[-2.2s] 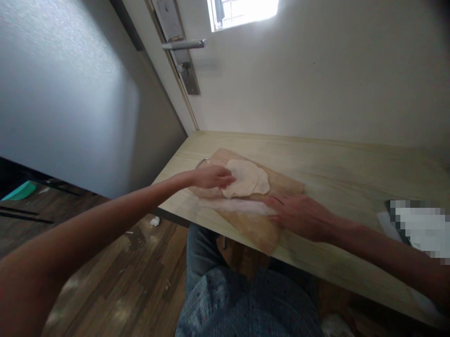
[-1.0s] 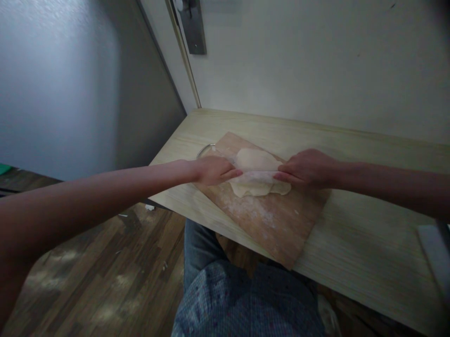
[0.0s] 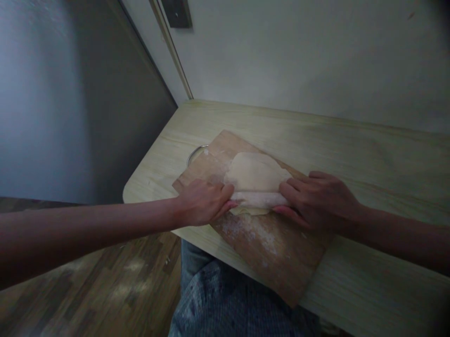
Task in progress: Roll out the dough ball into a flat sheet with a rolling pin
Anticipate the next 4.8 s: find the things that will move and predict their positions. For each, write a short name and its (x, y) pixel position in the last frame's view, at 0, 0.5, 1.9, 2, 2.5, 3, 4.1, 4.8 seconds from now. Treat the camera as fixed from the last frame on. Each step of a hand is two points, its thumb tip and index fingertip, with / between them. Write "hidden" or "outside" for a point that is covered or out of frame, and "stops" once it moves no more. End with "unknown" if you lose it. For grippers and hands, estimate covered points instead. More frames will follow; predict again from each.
white rolling pin: (257, 199) (256, 205) (251, 197) (250, 194) (251, 199) (251, 206) (254, 225) (262, 186)
flat sheet of dough: (257, 183) (257, 185) (255, 188) (254, 186) (252, 186) (252, 188) (255, 193) (259, 189)
left hand: (238, 205)/(225, 198) (237, 216)/(225, 205) (231, 172)/(226, 160) (230, 167)/(224, 154) (232, 178)/(227, 151) (228, 190)/(230, 162) (233, 235)/(230, 214) (244, 177)/(237, 169)
right hand: (275, 210)/(289, 201) (276, 219)/(286, 208) (271, 189)/(267, 163) (272, 187)/(266, 160) (270, 192)/(264, 166) (270, 203)/(263, 176) (286, 235)/(281, 217) (283, 173)/(274, 158)

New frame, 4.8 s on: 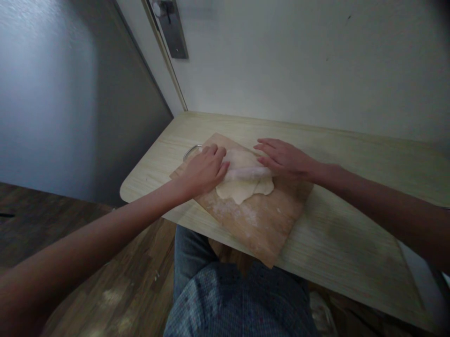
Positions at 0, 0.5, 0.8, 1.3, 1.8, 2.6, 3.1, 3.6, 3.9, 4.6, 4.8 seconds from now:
white rolling pin: (245, 173) (246, 173) (247, 177) (250, 184) (253, 203) (252, 184) (237, 173) (238, 174) (240, 178) (240, 194) (240, 198)
left hand: (230, 164)/(225, 161) (226, 162)/(221, 142) (225, 167)/(229, 145) (236, 186)/(233, 160) (246, 226)/(237, 192) (221, 197)/(222, 189) (218, 170)/(215, 157) (210, 157)/(206, 141) (210, 162)/(207, 142) (210, 188)/(209, 168) (210, 194)/(209, 174)
right hand: (260, 161)/(254, 153) (256, 151)/(256, 139) (260, 160)/(257, 143) (267, 172)/(260, 154) (275, 206)/(267, 183) (280, 192)/(285, 183) (257, 162)/(251, 149) (260, 155)/(262, 141) (267, 166)/(263, 149) (268, 195)/(263, 172) (268, 203)/(264, 179)

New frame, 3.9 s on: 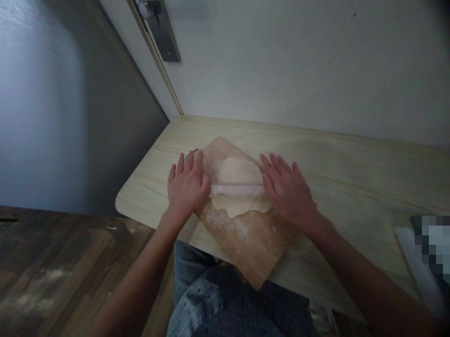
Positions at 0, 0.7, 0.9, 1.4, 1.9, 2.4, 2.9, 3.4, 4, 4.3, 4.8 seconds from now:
white rolling pin: (238, 190) (237, 208) (238, 212) (237, 222) (238, 205) (238, 190) (238, 179) (238, 179) (239, 179) (238, 179) (238, 183)
left hand: (206, 173)/(202, 152) (206, 202)/(205, 181) (206, 209)/(205, 187) (207, 225)/(204, 200) (213, 192)/(210, 173) (218, 165)/(214, 153) (219, 152)/(214, 151) (216, 153)/(208, 152) (218, 154)/(207, 152) (216, 155)/(207, 152) (213, 155)/(205, 151)
right hand: (265, 178)/(261, 158) (267, 209)/(261, 185) (266, 218)/(263, 192) (266, 238)/(265, 208) (260, 205)/(261, 182) (256, 178)/(260, 159) (254, 163)/(259, 153) (258, 165)/(265, 159) unknown

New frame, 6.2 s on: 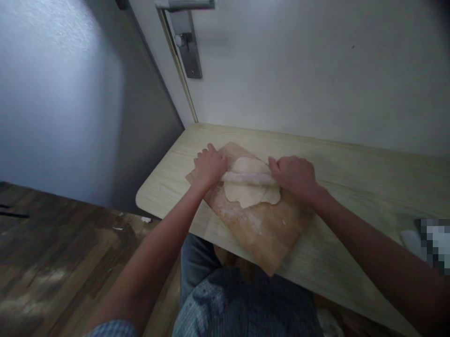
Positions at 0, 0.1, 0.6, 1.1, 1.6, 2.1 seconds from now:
left hand: (222, 155)/(213, 152) (221, 160)/(212, 156) (218, 167)/(212, 163) (217, 164)/(210, 163) (213, 156)/(206, 157) (212, 164)/(209, 163)
right hand: (270, 161)/(279, 171) (270, 164)/(278, 174) (275, 176)/(277, 182) (275, 171)/(279, 178) (270, 159)/(277, 170) (277, 171)/(277, 177)

